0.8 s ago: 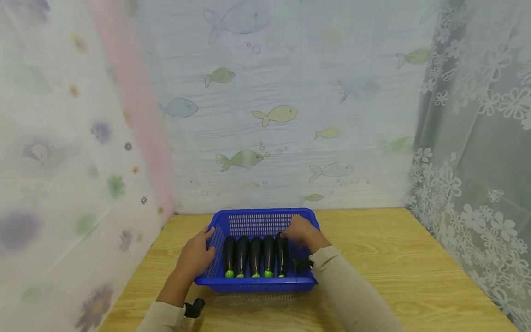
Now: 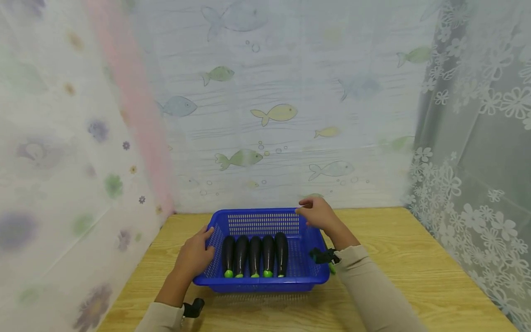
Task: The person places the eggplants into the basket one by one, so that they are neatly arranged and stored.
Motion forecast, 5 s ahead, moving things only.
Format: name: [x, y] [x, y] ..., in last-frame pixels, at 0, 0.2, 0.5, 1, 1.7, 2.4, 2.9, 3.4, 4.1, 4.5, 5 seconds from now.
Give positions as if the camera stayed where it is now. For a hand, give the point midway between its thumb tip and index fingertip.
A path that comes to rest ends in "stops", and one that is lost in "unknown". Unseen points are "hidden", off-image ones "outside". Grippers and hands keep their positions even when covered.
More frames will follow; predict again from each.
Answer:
blue plastic basket: [262, 251] [262, 251] [262, 250] [257, 252] [256, 252] [256, 252] [256, 252] [260, 251] [267, 251] [270, 252] [273, 251]
dark eggplant with green stem: [327, 257] [327, 257] [327, 257] [327, 257] [325, 250] [334, 249] [344, 252] [350, 251] [348, 234] [345, 227] [335, 221]
right hand: [295, 207] [303, 206] [313, 211] [316, 227] [318, 236] [330, 239] [341, 240] [348, 237] [344, 221] [341, 213] [331, 209]

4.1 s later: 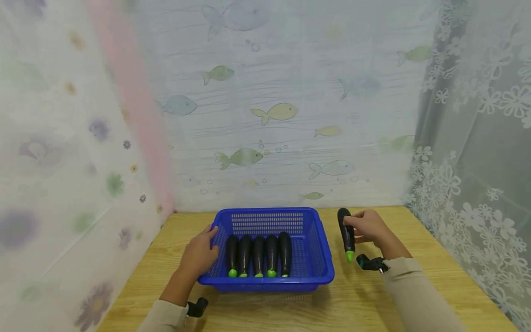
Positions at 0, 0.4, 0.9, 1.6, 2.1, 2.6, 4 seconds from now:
dark eggplant with green stem: [347, 232] [344, 225] [334, 220] [316, 226] [308, 233] [304, 242] hidden
right hand: [343, 220] [341, 212] [330, 207] [313, 213] [307, 221] [303, 231] unknown

